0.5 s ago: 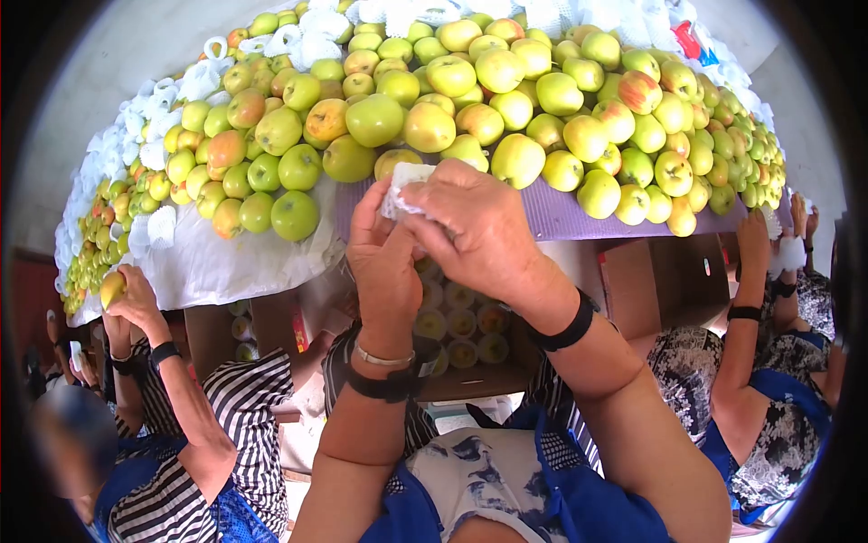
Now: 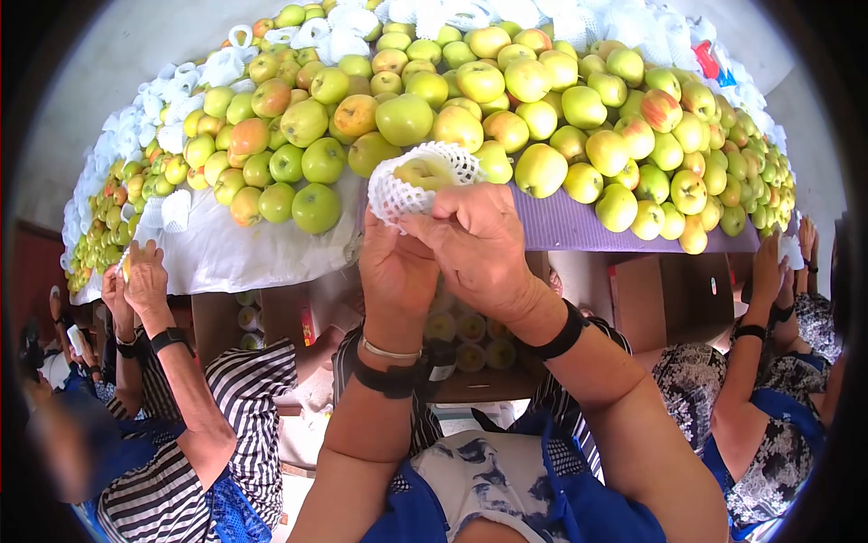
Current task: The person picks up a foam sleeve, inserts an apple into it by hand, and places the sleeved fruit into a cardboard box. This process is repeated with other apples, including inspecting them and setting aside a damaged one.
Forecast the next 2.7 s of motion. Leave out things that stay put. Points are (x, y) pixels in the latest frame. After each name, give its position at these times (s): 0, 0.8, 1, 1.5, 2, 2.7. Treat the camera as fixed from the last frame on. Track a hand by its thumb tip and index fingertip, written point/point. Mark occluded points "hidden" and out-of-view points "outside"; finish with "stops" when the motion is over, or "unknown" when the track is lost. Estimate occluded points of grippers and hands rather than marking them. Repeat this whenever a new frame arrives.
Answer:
white foam net sleeve: (418, 185) (413, 190) (451, 199) (485, 231) (469, 204) (460, 219)
yellow-green apple: (423, 178) (412, 180) (453, 199) (493, 242) (465, 192) (461, 215)
left hand: (389, 214)/(395, 175) (375, 204)/(387, 163) (417, 220)/(418, 166) (459, 276)/(461, 191) (429, 215)/(444, 165) (403, 202)/(438, 182)
right hand: (425, 241)/(418, 224) (451, 222)/(464, 196) (467, 190)/(478, 156) (513, 159)/(492, 163) (508, 150)/(498, 169) (492, 203)/(471, 180)

